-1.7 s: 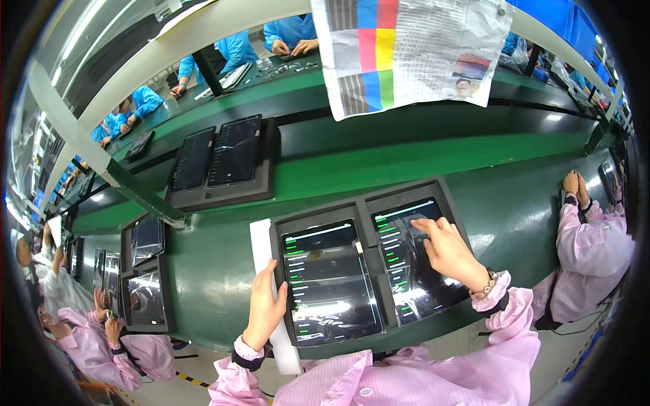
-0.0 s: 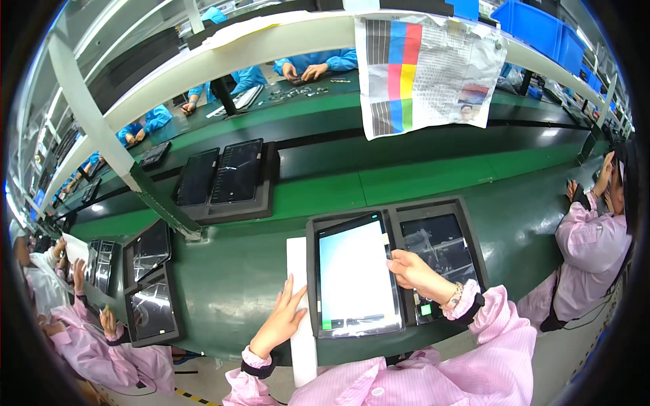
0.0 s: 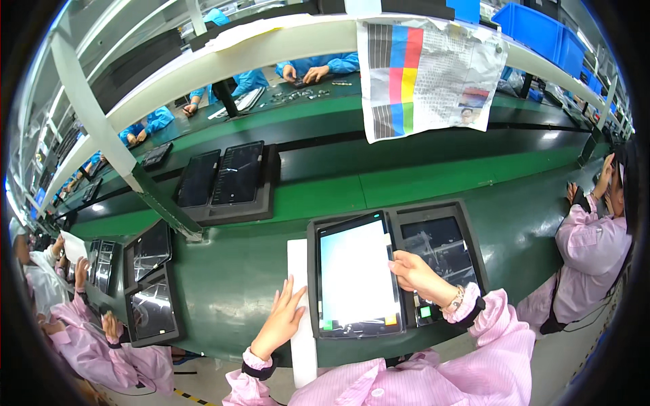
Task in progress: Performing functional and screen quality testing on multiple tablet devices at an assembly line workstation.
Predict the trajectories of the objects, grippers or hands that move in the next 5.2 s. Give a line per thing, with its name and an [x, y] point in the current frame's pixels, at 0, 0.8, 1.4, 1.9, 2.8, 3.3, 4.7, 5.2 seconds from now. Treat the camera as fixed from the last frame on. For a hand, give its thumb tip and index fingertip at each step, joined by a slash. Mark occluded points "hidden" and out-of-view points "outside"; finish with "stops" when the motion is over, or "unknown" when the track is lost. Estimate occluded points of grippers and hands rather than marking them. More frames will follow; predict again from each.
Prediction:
black tablet: [359, 275] [379, 289] [374, 300] [407, 196] [409, 143] [420, 170] [435, 206] [435, 209]
white foam strip: [302, 311] [298, 289] stops
left hand: [304, 312]/[304, 289] [309, 311]/[321, 303] [308, 317]/[319, 305] [334, 246]/[333, 222] [378, 215]/[368, 188] [375, 210]/[370, 191] [381, 315]/[380, 306] [383, 320]/[381, 309]
right hand: [390, 263]/[398, 270] [456, 224]/[440, 228] [429, 297]/[418, 290] [484, 186]/[457, 181] [462, 123]/[439, 125] [475, 151]/[455, 150] [522, 199]/[498, 193] [522, 202]/[496, 198]

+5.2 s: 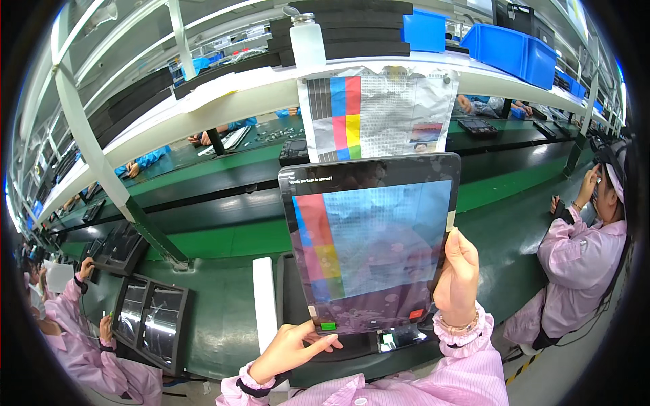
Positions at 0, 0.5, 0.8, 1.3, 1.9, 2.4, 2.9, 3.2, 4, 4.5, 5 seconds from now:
black tablet: [372, 244] [373, 244] [366, 250] [317, 295] [316, 289] stops
black tablet: [402, 338] [402, 338] [402, 338] [402, 338] [402, 338] [402, 338] [402, 338] [402, 338] [384, 292] [407, 287] [362, 294]
white foam strip: [265, 315] [265, 315] [265, 315] [265, 315] [260, 318] [334, 286] [341, 287] [345, 283] [332, 276] stops
left hand: [334, 342]/[334, 333] [334, 338]/[333, 331] [329, 337]/[325, 320] [283, 290]/[292, 281] [282, 378]/[270, 356] [353, 346]/[357, 322] [359, 337]/[355, 313] [367, 338]/[368, 314] [302, 354]/[292, 337] [299, 346]/[291, 334] [317, 339]/[338, 326]
right hand: [457, 232]/[429, 231] [458, 234]/[430, 231] [444, 238]/[427, 213] [374, 270]/[360, 267] [352, 262]/[341, 264] [429, 294]/[424, 283] [441, 301]/[444, 290] [440, 300]/[445, 288] [450, 276]/[442, 283] [482, 281]/[480, 291] [447, 296]/[445, 308]

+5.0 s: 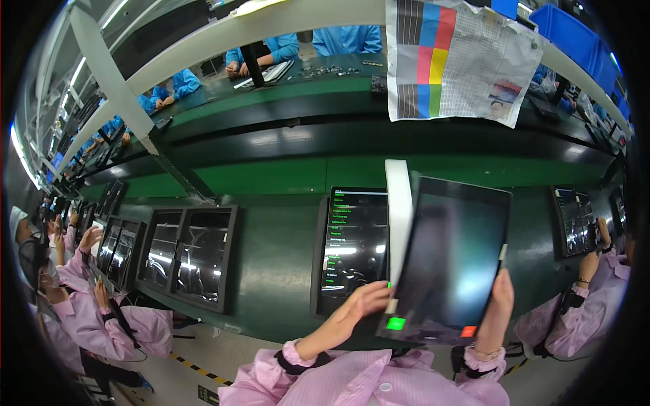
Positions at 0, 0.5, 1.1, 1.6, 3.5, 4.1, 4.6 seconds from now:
black tablet: [449, 262] [406, 304] [399, 283] [455, 150] [478, 216] [472, 222] [469, 218]
left hand: [361, 302]/[382, 287] [332, 299]/[349, 290] [327, 284]/[344, 272] [361, 207]/[365, 188] [379, 299]/[380, 276] [372, 317]/[377, 305] [376, 318]/[381, 311]
right hand: [500, 274]/[495, 287] [481, 250]/[486, 225] [464, 265]/[434, 257] [510, 158]/[483, 144] [542, 233]/[515, 201] [549, 240]/[518, 212] [548, 239]/[516, 212]

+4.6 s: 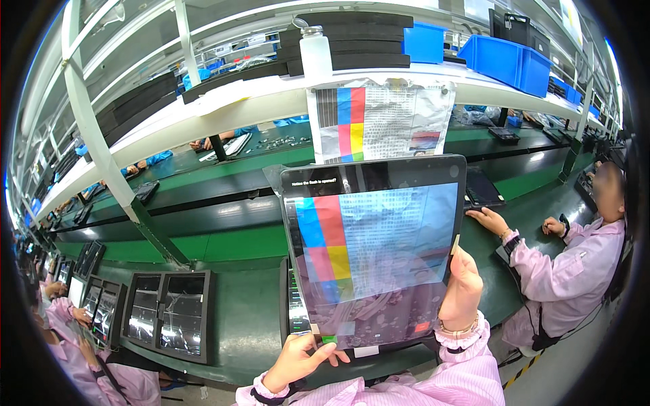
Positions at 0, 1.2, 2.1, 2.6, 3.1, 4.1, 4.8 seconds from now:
black tablet: [374, 252] [372, 262] [419, 278] [400, 275] stops
white foam strip: [366, 351] [366, 351] [355, 282] [409, 270] [434, 278] [434, 282] [309, 293]
left hand: [335, 347]/[340, 342] [334, 335]/[328, 324] [382, 363]/[387, 341] [414, 360]/[422, 345] [390, 355]/[385, 340] [389, 349]/[380, 330] [342, 352]/[325, 329]
right hand: [461, 252]/[429, 239] [452, 263]/[425, 241] [452, 262]/[442, 255] [422, 308]/[429, 275] [449, 301]/[446, 282] [447, 297]/[446, 281] [369, 331]/[369, 307]

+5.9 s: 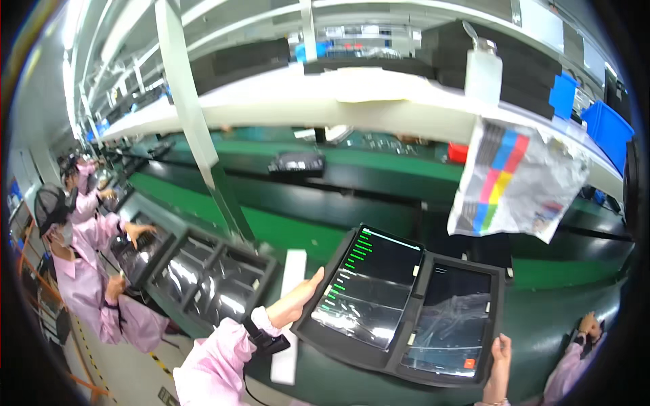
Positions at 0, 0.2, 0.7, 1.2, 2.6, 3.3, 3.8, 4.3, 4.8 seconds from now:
black tablet: [368, 287] [333, 211] [289, 208] stops
black tablet: [450, 320] [412, 231] [341, 215] [333, 220] stops
white foam strip: [289, 317] [289, 317] [289, 317] [289, 317] [289, 317] [292, 333] [335, 328] [340, 323] [304, 323]
black foam tray: [406, 309] [369, 225] [316, 212] [309, 214] stops
black foam tray with two tablets: [469, 250] [469, 250] [469, 250] [445, 250] [444, 324] [443, 325] [443, 325] [437, 328] [397, 327]
left hand: [322, 271]/[337, 287] [288, 196]/[297, 214] [262, 188]/[258, 198] [364, 229]/[364, 226] [294, 246]/[292, 236] [306, 344]/[302, 317] [348, 351]/[357, 326] [351, 338]/[360, 314] [299, 340]/[314, 320]
right hand: [497, 344]/[495, 340] [464, 261]/[467, 245] [365, 226]/[368, 223] [499, 252]/[499, 250] [516, 332]/[506, 328] [471, 344]/[482, 326] [463, 347]/[472, 327] [511, 326]/[505, 318] [467, 336]/[476, 319]

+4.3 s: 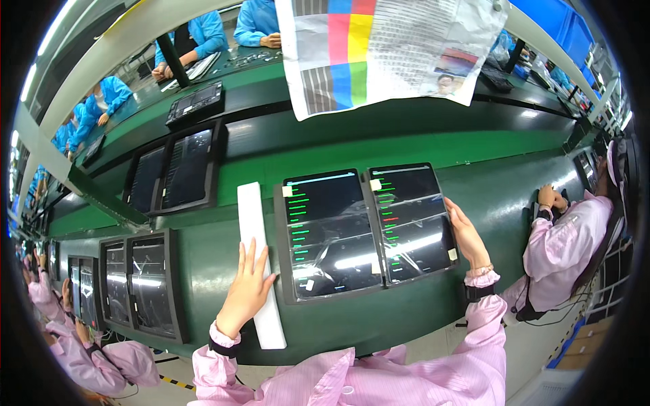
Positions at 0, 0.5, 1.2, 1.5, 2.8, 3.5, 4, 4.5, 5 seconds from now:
white foam strip: [259, 266] [223, 284] [210, 271] [210, 271] [227, 283] hidden hidden [248, 279] [331, 273]
black foam tray with two tablets: [368, 232] [318, 249] [315, 251] [315, 251] [311, 252] [338, 153] [279, 141] [247, 149] [247, 149]
left hand: [272, 280]/[267, 251] [226, 304]/[227, 277] [246, 399]/[259, 391] outside [251, 335]/[232, 323] unknown
right hand: [456, 211]/[445, 202] [404, 237]/[408, 212] [386, 261]/[385, 235] [390, 266]/[390, 240] [386, 305]/[428, 261] [351, 214]/[373, 186] [322, 169]/[341, 145] [324, 266]/[335, 230] [328, 248]/[333, 224]

